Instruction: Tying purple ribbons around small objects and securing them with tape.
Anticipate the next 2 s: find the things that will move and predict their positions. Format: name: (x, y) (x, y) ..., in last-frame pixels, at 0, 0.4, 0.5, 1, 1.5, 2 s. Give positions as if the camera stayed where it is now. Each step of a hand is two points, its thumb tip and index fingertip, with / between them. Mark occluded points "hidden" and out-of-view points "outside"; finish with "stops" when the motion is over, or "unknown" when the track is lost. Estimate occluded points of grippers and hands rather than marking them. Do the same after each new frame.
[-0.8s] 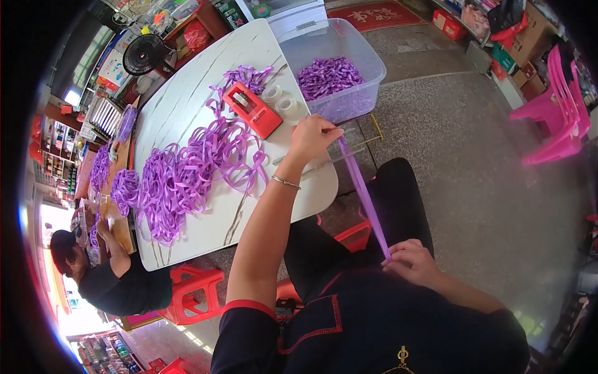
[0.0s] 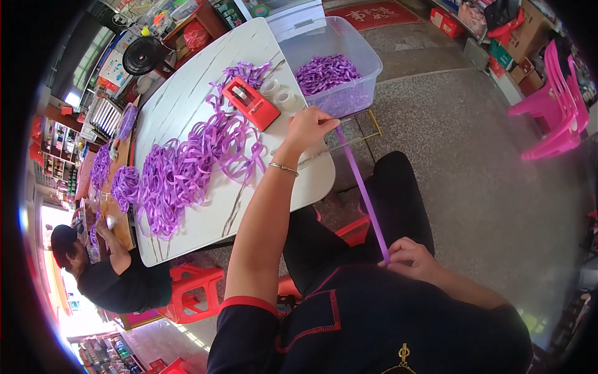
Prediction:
purple ribbon: (363, 192) (371, 191) (371, 189) (362, 194) (362, 175) (324, 100)
right hand: (389, 270)/(383, 265) (400, 268)/(392, 267) (403, 267)/(394, 265) (389, 273)/(382, 266) (388, 226)/(368, 212) (305, 53)/(296, 60)

